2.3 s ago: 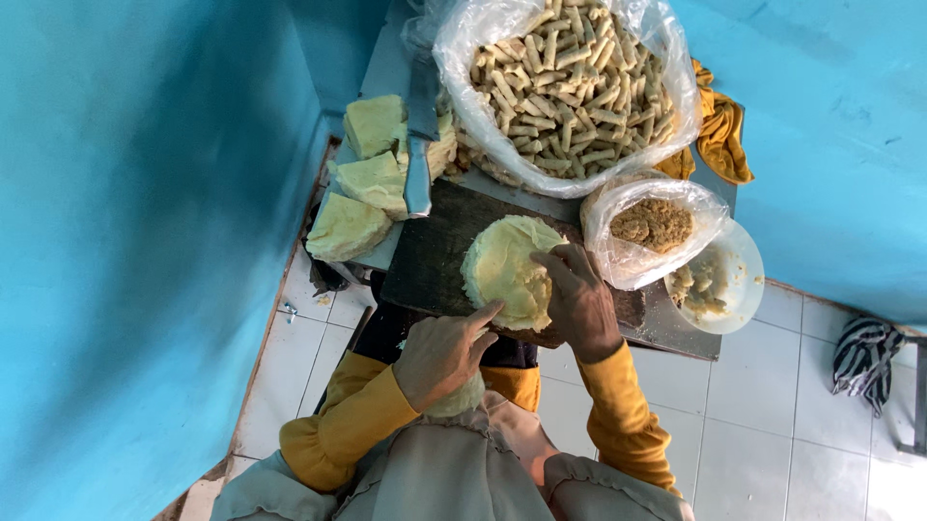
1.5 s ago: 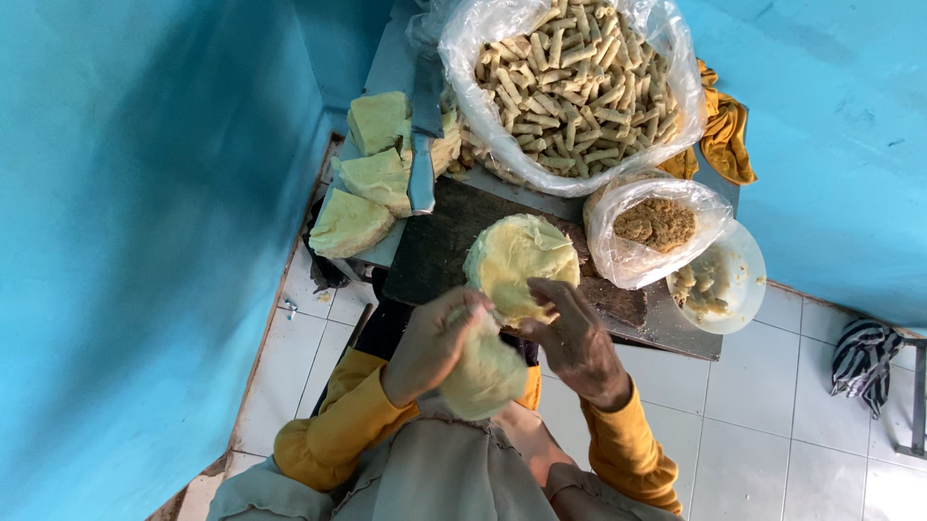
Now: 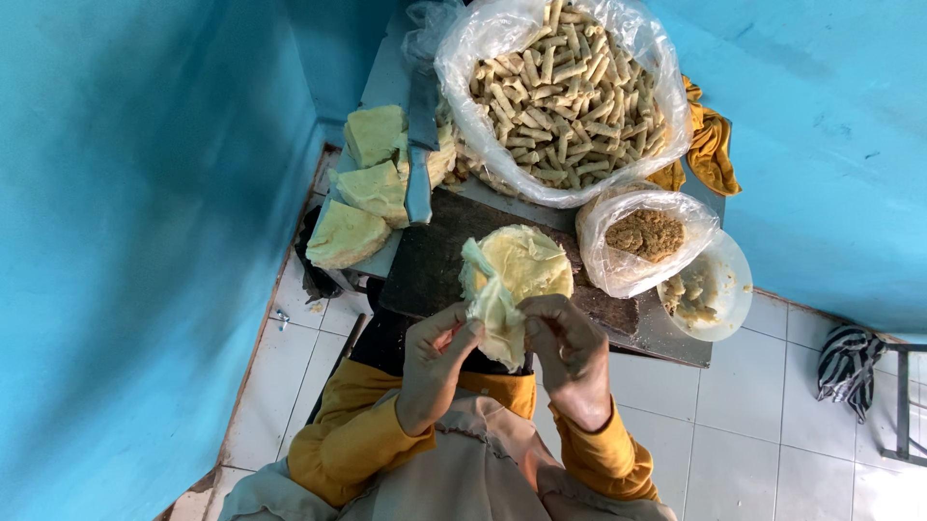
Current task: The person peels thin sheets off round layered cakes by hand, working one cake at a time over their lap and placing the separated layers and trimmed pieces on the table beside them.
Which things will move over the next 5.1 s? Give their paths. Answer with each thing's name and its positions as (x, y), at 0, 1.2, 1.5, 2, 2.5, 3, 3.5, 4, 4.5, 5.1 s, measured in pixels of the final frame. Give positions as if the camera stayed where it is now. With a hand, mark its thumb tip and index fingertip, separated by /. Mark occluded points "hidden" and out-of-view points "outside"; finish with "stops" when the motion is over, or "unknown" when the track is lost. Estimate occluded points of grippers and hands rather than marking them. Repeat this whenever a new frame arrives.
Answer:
bunch of thin pale yellow wrapper sheets: (492, 307) (396, 327) (455, 360) (468, 376) (467, 372) (445, 373) (449, 371) (470, 355) (500, 325) (482, 312)
thin round pale yellow sheet: hidden (593, 314) (514, 275) stops
left hand: (482, 322)/(494, 324) (386, 314)/(394, 297) (480, 351)/(472, 287) (498, 354)/(488, 312) (499, 348)/(496, 296) (476, 341)/(471, 288) (483, 344)/(469, 285) (475, 312)/(483, 299) (483, 325)/(485, 335) (482, 337)/(484, 334)
right hand: (530, 321)/(522, 311) (611, 305)/(595, 278) (549, 266)/(542, 256) (553, 281)/(559, 260) (553, 287)/(567, 262) (525, 318)/(537, 275) (483, 318)/(497, 272) (513, 349)/(505, 332) (542, 307)/(550, 283) (519, 336)/(514, 319)

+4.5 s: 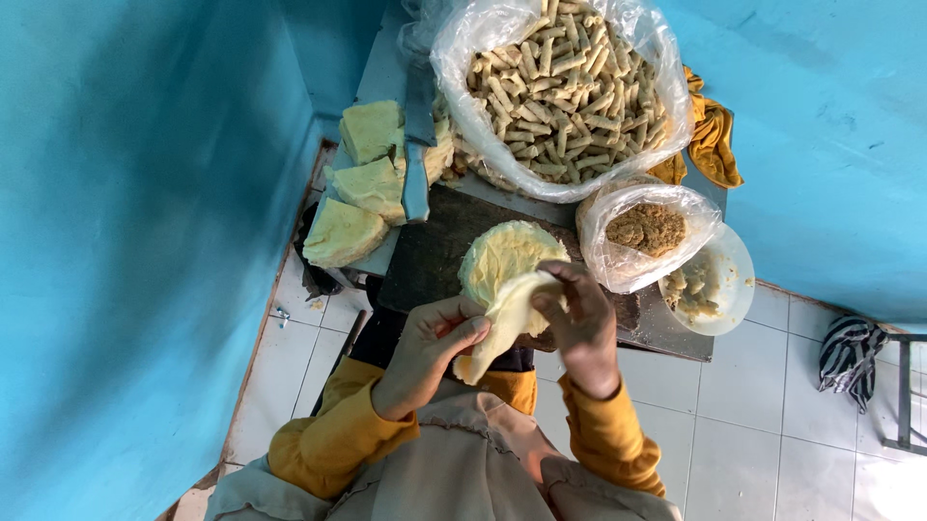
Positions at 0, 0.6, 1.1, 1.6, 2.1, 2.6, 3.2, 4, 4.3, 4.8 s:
bunch of thin pale yellow wrapper sheets: (500, 321) (482, 309) (477, 315) (469, 345) (409, 364) (390, 351) (471, 371) (472, 328) (469, 291) (479, 306)
thin round pale yellow sheet: hidden hidden (505, 319) (517, 342) (584, 325) (515, 278) (519, 269) stops
left hand: (482, 322)/(485, 332) (481, 335)/(484, 331) (462, 316)/(459, 308) (440, 328)/(436, 308) (415, 338)/(429, 310) (487, 340)/(489, 291) (475, 317)/(482, 312) (464, 323)/(467, 331) (477, 322)/(478, 324) (471, 316)/(477, 322)
right hand: (542, 303)/(550, 279) (519, 332)/(514, 316) (534, 311)/(532, 299) (546, 310)/(548, 306) (608, 286)/(593, 271) (562, 259)/(554, 257) (514, 359)/(506, 335) (520, 319)/(533, 296) (487, 336)/(493, 326) (523, 315)/(519, 309)

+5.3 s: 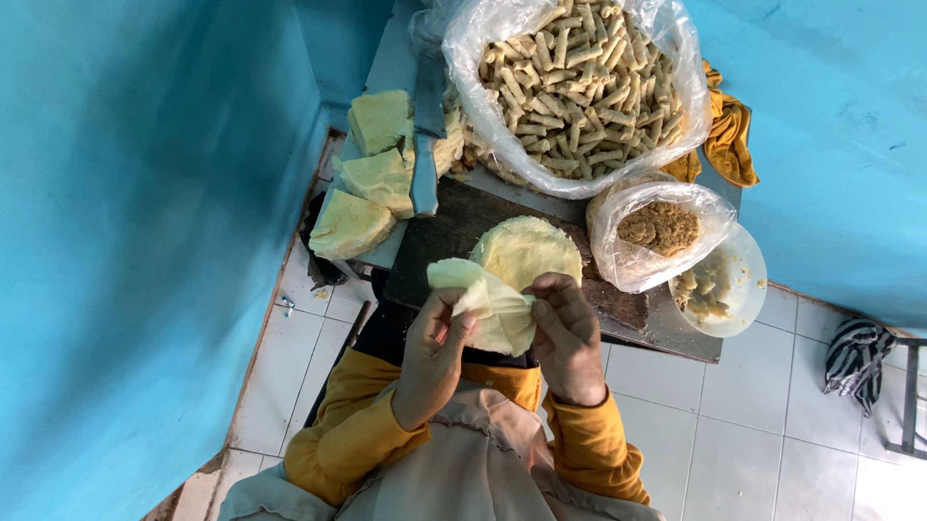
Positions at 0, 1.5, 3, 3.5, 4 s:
bunch of thin pale yellow wrapper sheets: (475, 301) (454, 337) (457, 345) (441, 320) (470, 325)
thin round pale yellow sheet: (507, 314) (524, 271) stops
left hand: (472, 314)/(477, 305) (487, 336)/(483, 288) (421, 320)/(423, 313) (421, 296)/(425, 283) (448, 334)/(450, 318)
right hand: (537, 306)/(533, 286) (568, 255)/(556, 252) (478, 340)/(478, 325) (460, 378)/(483, 359) (476, 390)/(482, 375)

